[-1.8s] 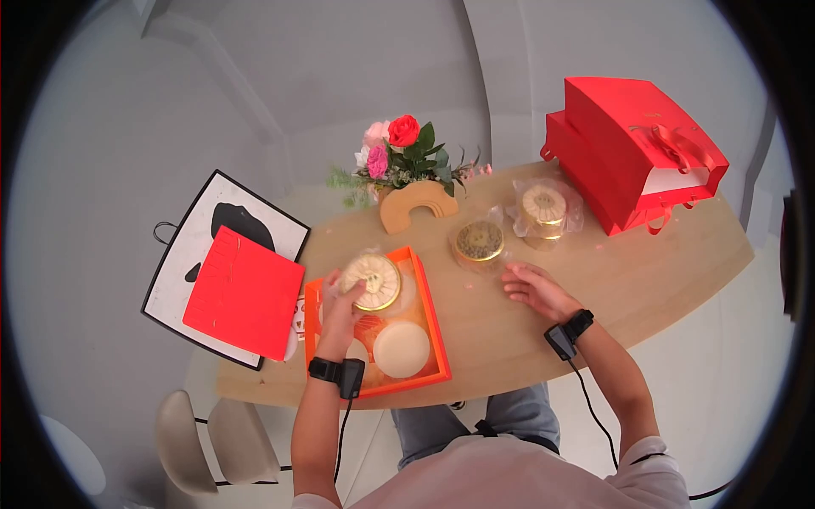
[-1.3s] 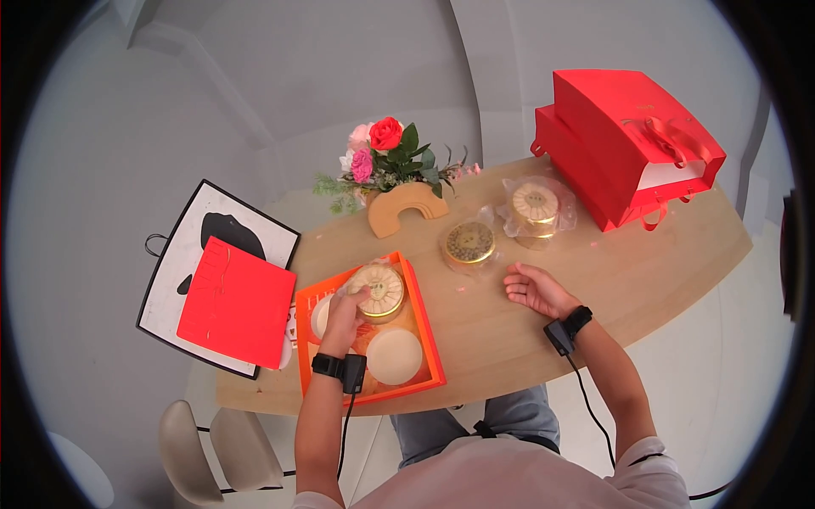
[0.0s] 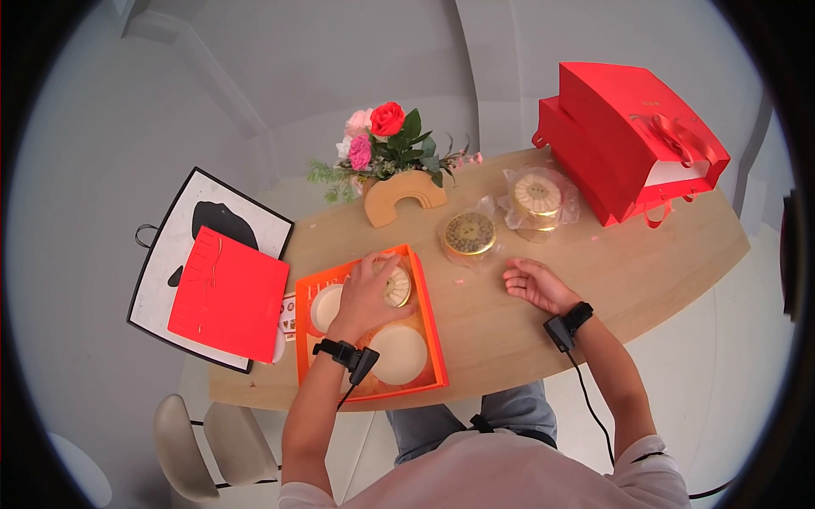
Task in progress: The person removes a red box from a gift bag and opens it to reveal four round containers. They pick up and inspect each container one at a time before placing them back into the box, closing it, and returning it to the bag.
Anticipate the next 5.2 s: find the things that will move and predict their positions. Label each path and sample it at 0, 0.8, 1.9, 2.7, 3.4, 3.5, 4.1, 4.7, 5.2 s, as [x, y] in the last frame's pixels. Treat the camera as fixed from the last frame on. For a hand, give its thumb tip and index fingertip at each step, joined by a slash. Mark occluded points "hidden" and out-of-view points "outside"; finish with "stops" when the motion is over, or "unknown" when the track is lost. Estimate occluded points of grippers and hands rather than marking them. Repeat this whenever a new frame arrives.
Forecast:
round gold-rimmed container of olive-brown pellets: [470, 234] [470, 234] [471, 234] [474, 226] [471, 284] [473, 291] [469, 298] [476, 295] [471, 301]
left hand: [408, 308]/[398, 259] [409, 306]/[395, 262] [470, 260]/[453, 217] [492, 251]/[470, 203] [483, 310]/[463, 245] [481, 320]/[467, 256] [482, 347]/[427, 273] [459, 322]/[432, 269] [453, 321]/[456, 288]

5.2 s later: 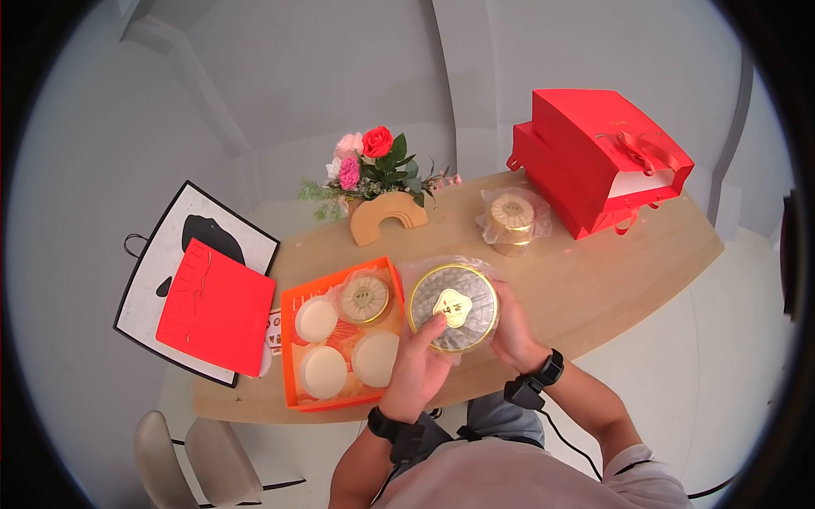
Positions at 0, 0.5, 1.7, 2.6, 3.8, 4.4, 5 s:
round gold-rimmed container of olive-brown pellets: [453, 308] [446, 320] [431, 312] [426, 310] [427, 330] [281, 317] [307, 306]
left hand: [440, 319]/[440, 291] [433, 333]/[434, 306] [417, 326]/[416, 299] [412, 323]/[414, 302] [407, 342]/[410, 310] [271, 318]/[273, 311] [296, 307]/[283, 306]
right hand: [489, 278]/[462, 278] [510, 272]/[503, 294] [508, 273]/[510, 292] stops

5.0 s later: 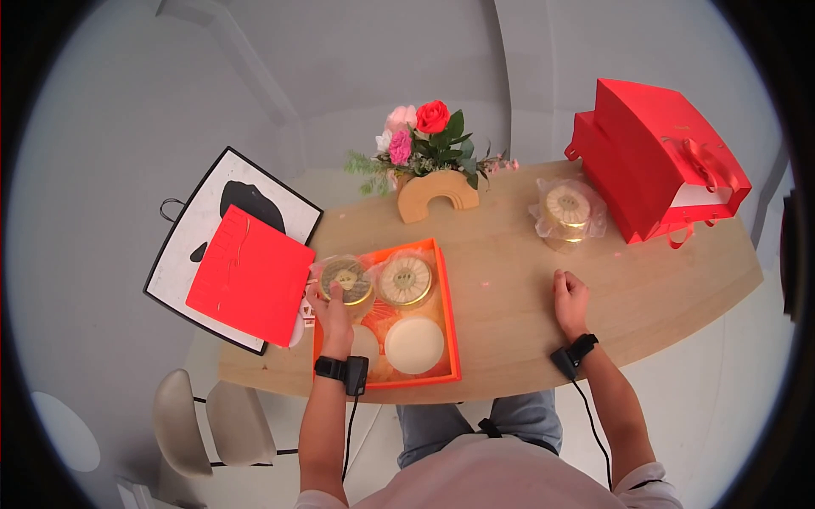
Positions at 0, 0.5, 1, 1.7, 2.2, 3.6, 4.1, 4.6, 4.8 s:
round gold-rimmed container of olive-brown pellets: [345, 281] [348, 284] [350, 284] [350, 283] [348, 285] [354, 279] [358, 291] stops
left hand: [333, 282]/[320, 280] [335, 284]/[330, 283] [351, 296]/[347, 285] [353, 309]/[331, 278] [357, 315]/[330, 282] [359, 317]/[349, 286] [351, 299]/[343, 280] [323, 333]/[311, 311] [334, 335]/[329, 309]
right hand: [559, 270]/[557, 290] [559, 269]/[559, 292] [558, 270]/[558, 291] [559, 270]/[559, 291] [558, 270]/[558, 291] [558, 270]/[558, 291] [547, 236]/[566, 219] [546, 233]/[557, 185] [544, 230]/[553, 183]

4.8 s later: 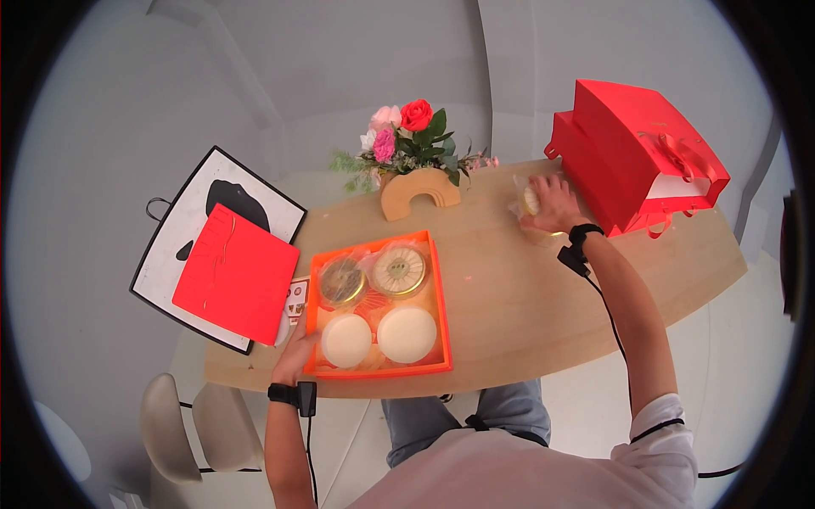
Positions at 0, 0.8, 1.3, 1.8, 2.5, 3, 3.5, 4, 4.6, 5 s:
orange-red square gift box: [377, 307] [402, 298] [405, 297] [409, 297] [439, 296] stops
round gold-rimmed container of pale slices: [399, 270] [399, 270] [399, 270] [399, 270] [399, 270] [399, 270] [399, 270] [399, 270] [399, 270] [437, 264]
round gold-rimmed container of olive-brown pellets: [341, 280] [341, 280] [341, 280] [341, 280] [341, 280] [341, 280] [341, 280] [341, 280] [341, 280] [374, 275]
round gold-rimmed container of pale slices: [542, 199] [423, 314] [420, 317] [427, 321] [427, 321] [427, 321] [427, 321] [427, 321] [427, 321] [457, 331]
round gold-rimmed container with dark purple contents: [536, 226] [536, 226] [536, 226] [536, 214] [424, 253] [395, 325] [402, 324] [407, 324] [410, 324] [411, 333]
left hand: [321, 330]/[315, 305] [340, 320]/[337, 296] unknown
right hand: [524, 224]/[532, 179] [413, 344]/[410, 297] [408, 345]/[406, 303] [518, 232]/[529, 192] [429, 282]/[416, 229] [381, 350]/[383, 312] [382, 345]/[386, 312] [405, 339]/[427, 294] [510, 269]/[517, 253] [508, 298]/[501, 285]

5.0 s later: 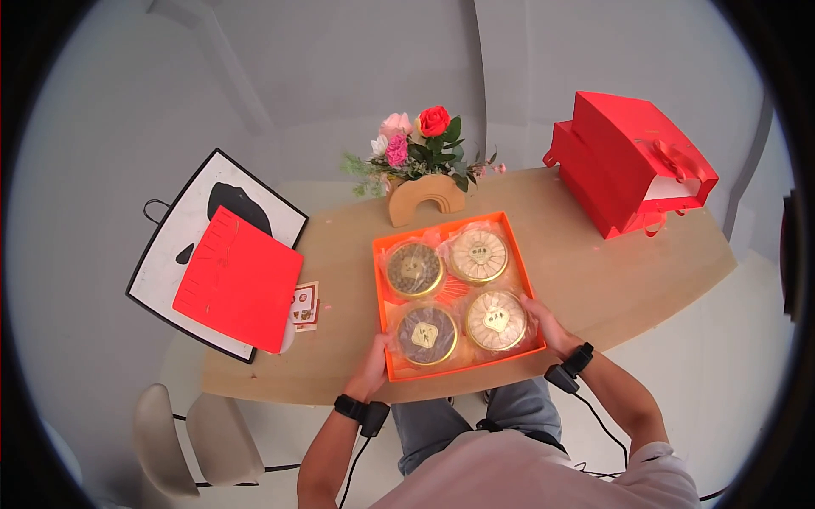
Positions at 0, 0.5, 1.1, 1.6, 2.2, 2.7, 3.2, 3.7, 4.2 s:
orange-red square gift box: [456, 296] [457, 300] [478, 316] [478, 310] [463, 289] [473, 287] [499, 293] [499, 278] [482, 279]
round gold-rimmed container of pale slices: [478, 255] [497, 250] [500, 251] [499, 240] [460, 226] [428, 236] [448, 245] [448, 220] [415, 216]
round gold-rimmed container of olive-brown pellets: [414, 268] [419, 271] [428, 281] [428, 273] [407, 274] [414, 296] [465, 311] [433, 298] [350, 322]
round gold-rimmed container of pale slices: [495, 319] [514, 326] [536, 323] [538, 311] [521, 272] [495, 269] [506, 266] [524, 244] [523, 252]
round gold-rimmed container with dark purple contents: [425, 335] [432, 350] [447, 367] [450, 364] [468, 337] [531, 325] [565, 322] [561, 322] [539, 364]
left hand: [390, 333]/[391, 342] [397, 363]/[394, 341] [401, 381]/[392, 353] [409, 383]/[382, 344] [441, 367]/[382, 328] [350, 333]/[350, 292] [428, 368]/[425, 323] [392, 357]/[387, 309] [330, 379]/[345, 322]
right hand: [521, 296]/[511, 285] [534, 309]/[532, 277] [579, 305]/[549, 276] [602, 299]/[565, 272] [549, 320]/[526, 309] [572, 282]/[536, 284] [576, 272]/[549, 274] [604, 272]/[571, 270] [621, 319]/[588, 296]

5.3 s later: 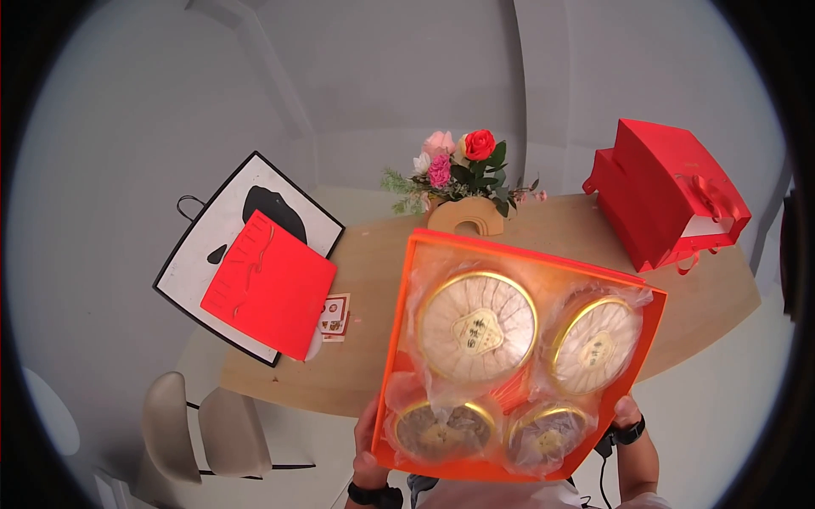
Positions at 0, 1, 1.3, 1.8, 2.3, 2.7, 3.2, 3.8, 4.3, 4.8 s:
orange-red square gift box: [516, 363] [441, 366] [440, 364] [470, 361] [487, 342] [502, 344] [495, 339] [498, 329] [482, 318] [467, 326]
round gold-rimmed container of pale slices: [478, 328] [371, 340] [372, 334] [448, 293] [475, 288] [489, 287] [498, 282] [516, 281] [504, 279] [494, 291]
round gold-rimmed container of olive-brown pellets: [442, 430] [391, 408] [391, 405] [405, 364] [422, 318] [449, 324] [439, 311] [451, 297] [443, 289] [430, 296]
round gold-rimmed container of pale slices: [596, 345] [462, 394] [459, 393] [511, 327] [547, 289] [563, 293] [552, 308] [538, 332] [518, 336] [503, 354]
round gold-rimmed container with dark purple contents: [550, 438] [461, 447] [457, 446] [459, 412] [493, 337] [540, 346] [488, 352] [462, 354] [446, 349] [434, 360]
left hand: [367, 454]/[384, 394] [335, 398]/[361, 371] [336, 389]/[364, 366] [347, 354]/[381, 340] [348, 326]/[370, 316] [368, 348]/[388, 328] [381, 315]/[398, 313] [417, 284]/[441, 288] [412, 275]/[431, 280] [401, 278]/[415, 278]
right hand: [619, 405]/[594, 355] [517, 468]/[561, 349] [512, 472]/[562, 350] [569, 338]/[576, 295] [594, 296]/[586, 301] [607, 288]/[583, 288] [609, 314]/[593, 315] [579, 360]/[580, 344] [547, 369]/[561, 339] [549, 370]/[543, 349]

